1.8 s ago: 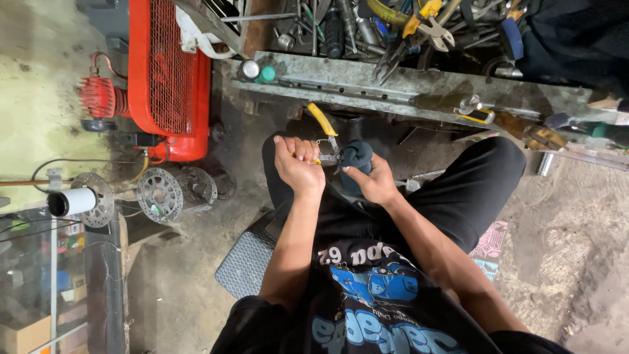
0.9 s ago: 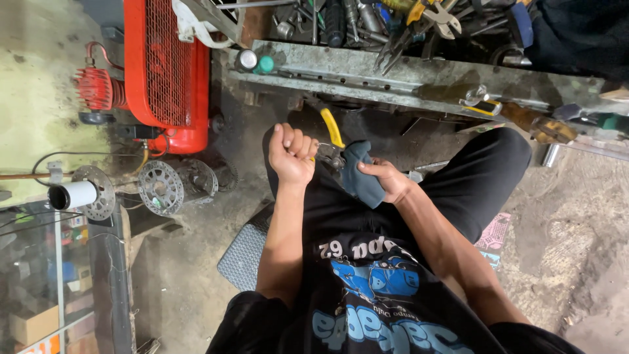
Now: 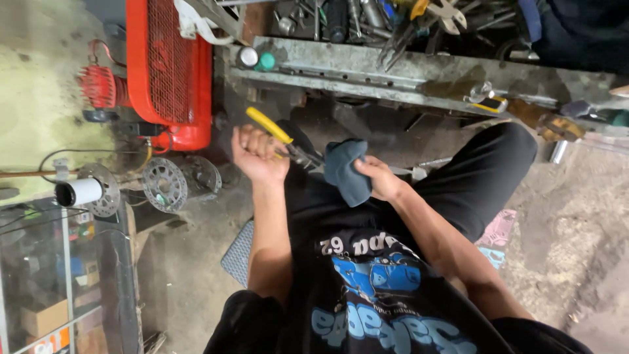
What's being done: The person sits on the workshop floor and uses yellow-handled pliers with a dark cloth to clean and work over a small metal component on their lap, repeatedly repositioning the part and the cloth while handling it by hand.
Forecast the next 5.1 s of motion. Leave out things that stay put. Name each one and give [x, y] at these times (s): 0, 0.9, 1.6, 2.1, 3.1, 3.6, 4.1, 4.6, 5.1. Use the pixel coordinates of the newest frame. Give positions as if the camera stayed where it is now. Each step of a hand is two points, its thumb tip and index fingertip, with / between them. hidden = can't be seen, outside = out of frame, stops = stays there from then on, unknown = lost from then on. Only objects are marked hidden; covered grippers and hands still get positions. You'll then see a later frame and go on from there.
yellow-handled snap-ring pliers: [286, 148] [337, 136] [340, 145] [350, 151] [344, 159] [347, 157] [351, 159] [353, 163] [339, 160]
dark blue-grey cloth: [347, 170] [371, 174] [360, 156] [362, 170] [371, 168] [370, 168] [373, 174] [378, 170] [371, 173]
left hand: [234, 127]/[245, 146] [279, 115]/[291, 134] [301, 110]/[308, 133] [322, 109]/[323, 125] [313, 110]/[315, 131] [321, 116]/[318, 134] [323, 120]/[321, 138] [323, 109]/[323, 132] [309, 104]/[309, 128]
right hand: [359, 160]/[345, 163] [370, 160]/[363, 173] [363, 150]/[349, 150] [377, 152]/[345, 149] [370, 164]/[356, 154] [367, 172]/[358, 151] [370, 179]/[362, 149] [373, 170]/[363, 142] [364, 178]/[366, 149]

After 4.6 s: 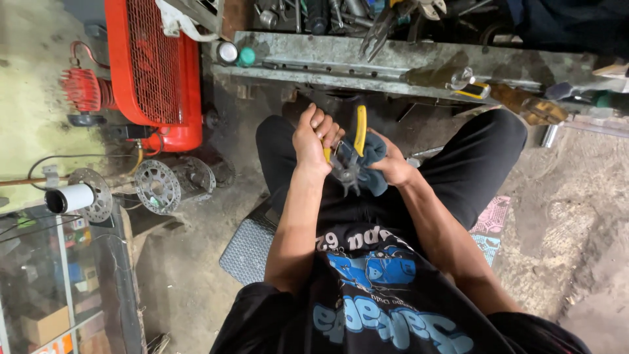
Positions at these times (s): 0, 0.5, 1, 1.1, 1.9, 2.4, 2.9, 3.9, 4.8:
yellow-handled snap-ring pliers: [345, 157] [330, 155] [344, 159] [346, 159] [327, 140] [342, 136] [334, 145] [347, 147] [349, 157]
dark blue-grey cloth: [371, 163] [363, 167] [368, 170] [370, 171] [374, 149] [349, 166] [338, 170] [367, 150] [373, 159]
left hand: [312, 103]/[313, 126] [298, 99]/[299, 123] [319, 104]/[317, 126] [321, 106]/[319, 128] [284, 102]/[297, 123] [322, 115]/[331, 137] [303, 115]/[315, 136] [316, 118]/[326, 140] [322, 114]/[320, 132]
right hand: [365, 164]/[355, 135] [356, 172]/[358, 142] [376, 179]/[354, 146] [378, 179]/[355, 144] [373, 159]/[376, 130] [351, 176]/[341, 153] [341, 185]/[343, 161] [357, 149]/[359, 144] [380, 147]/[359, 147]

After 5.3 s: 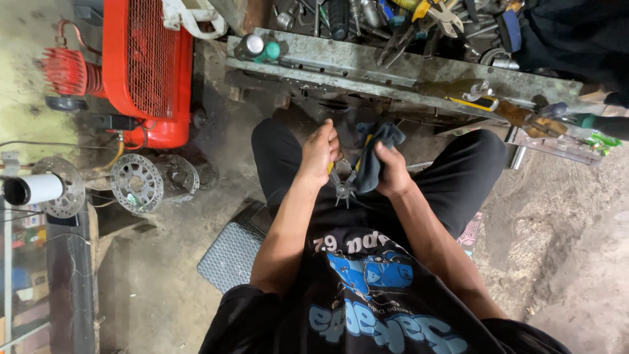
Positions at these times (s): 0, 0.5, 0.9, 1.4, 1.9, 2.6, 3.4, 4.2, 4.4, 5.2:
yellow-handled snap-ring pliers: [344, 170] [334, 171] [331, 169] [326, 165] [320, 161] [314, 168] [304, 152] [326, 125] [320, 115] [337, 151]
dark blue-grey cloth: [374, 153] [361, 138] [352, 124] [365, 121] [347, 142] [347, 128] [330, 128] [348, 119] [343, 120] [353, 115]
left hand: [329, 120]/[326, 141] [313, 117]/[319, 135] [333, 125]/[343, 145] [352, 135]/[352, 147] [296, 110]/[302, 136] [296, 118]/[298, 142] [276, 104]/[279, 129] [298, 90]/[308, 116] [297, 90]/[309, 112] [317, 101]/[318, 121]
right hand: [379, 143]/[366, 140] [358, 133]/[351, 126] [342, 134]/[350, 124] [352, 131]/[356, 122] [357, 126]/[337, 129] [358, 111]/[337, 120] [335, 132]/[322, 109] [352, 111]/[347, 95] [338, 120]/[328, 107] [354, 102]/[349, 100]

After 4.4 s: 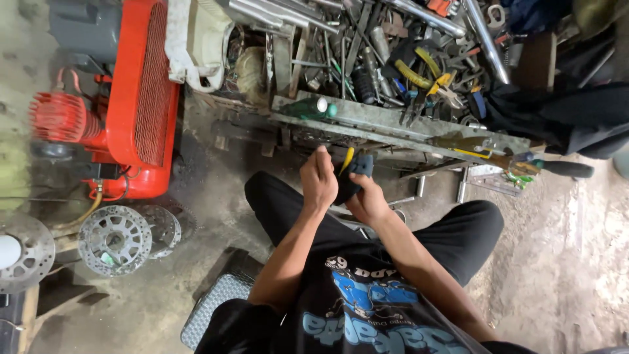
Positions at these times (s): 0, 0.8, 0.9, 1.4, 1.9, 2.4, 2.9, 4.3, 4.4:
yellow-handled snap-ring pliers: [342, 171] [342, 202] [343, 204] [340, 192] [329, 176] [323, 167] [324, 169] [325, 184] [323, 186]
dark blue-grey cloth: [356, 175] [367, 172] [371, 170] [360, 179] [350, 186] [350, 189] [350, 190] [363, 162] [353, 175]
left hand: [324, 149]/[328, 168] [323, 158]/[323, 175] [320, 161]/[323, 178] [329, 184]/[322, 188] [311, 161]/[306, 190] [303, 157]/[314, 182] [331, 182]/[325, 181] [333, 200]/[312, 175] [333, 200]/[315, 178]
right hand: [353, 175]/[340, 164] [368, 161]/[361, 159] [369, 163]/[362, 161] [369, 159]/[353, 167] [369, 158]/[337, 168] [355, 175]/[335, 181] [343, 191]/[345, 181] [350, 170]/[362, 160] [342, 186]/[353, 174]

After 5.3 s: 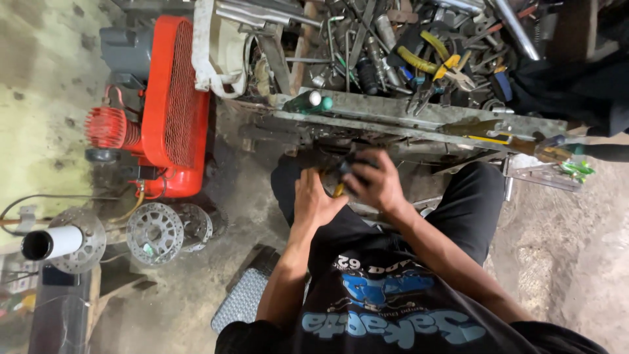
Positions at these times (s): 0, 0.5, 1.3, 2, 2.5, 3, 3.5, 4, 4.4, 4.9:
yellow-handled snap-ring pliers: [334, 183] [334, 175] [330, 191] [342, 195] [336, 197] [346, 195] stops
dark blue-grey cloth: [354, 167] [364, 156] [345, 178] [363, 178] [377, 176] [363, 185] [355, 179] [354, 173] [360, 175] [368, 182]
left hand: [343, 195]/[319, 170] [340, 191]/[320, 166] [340, 200]/[316, 171] [348, 208]/[332, 177] [339, 192]/[341, 187] [346, 192]/[341, 186] [343, 189]/[340, 180] [343, 189]/[335, 183] [340, 197]/[336, 189] [350, 200]/[342, 190]
right hand: [347, 178]/[353, 166] [357, 166]/[364, 154] [343, 189]/[346, 175] [366, 185]/[357, 167] [387, 165]/[379, 152] [372, 181]/[364, 167] [359, 181]/[354, 163] [356, 185]/[346, 169] [370, 173]/[361, 162] [367, 170]/[359, 171]

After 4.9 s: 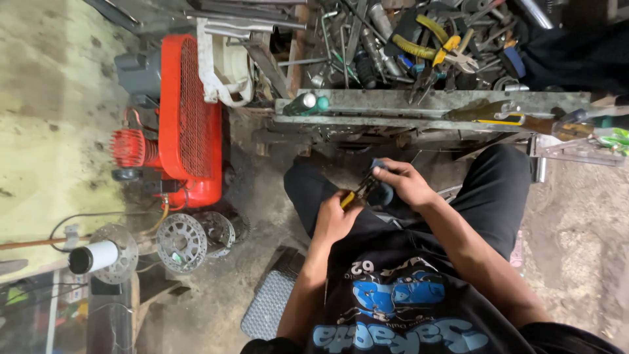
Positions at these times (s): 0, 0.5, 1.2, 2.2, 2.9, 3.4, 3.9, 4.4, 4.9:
yellow-handled snap-ring pliers: [354, 196] [355, 176] [361, 178] [360, 178] [350, 165] [340, 157] [338, 158] [342, 157] [345, 153]
dark blue-grey cloth: [378, 183] [378, 176] [382, 168] [375, 167] [374, 159] [369, 165] [387, 171] [364, 174] [381, 185]
left hand: [362, 203]/[353, 193] [347, 183]/[351, 191] [347, 177]/[353, 197] [346, 177]/[350, 196] [334, 174]/[340, 190] [324, 169]/[335, 183] [316, 171]/[335, 180] [321, 171]/[340, 184] [320, 163]/[336, 180]
right hand: [376, 171]/[369, 173] [381, 171]/[383, 161] [387, 180]/[378, 169] [378, 173]/[378, 160] [375, 164]/[377, 150] [369, 169]/[375, 157] [386, 163]/[387, 153] [366, 175]/[361, 157] [385, 161]/[363, 174]

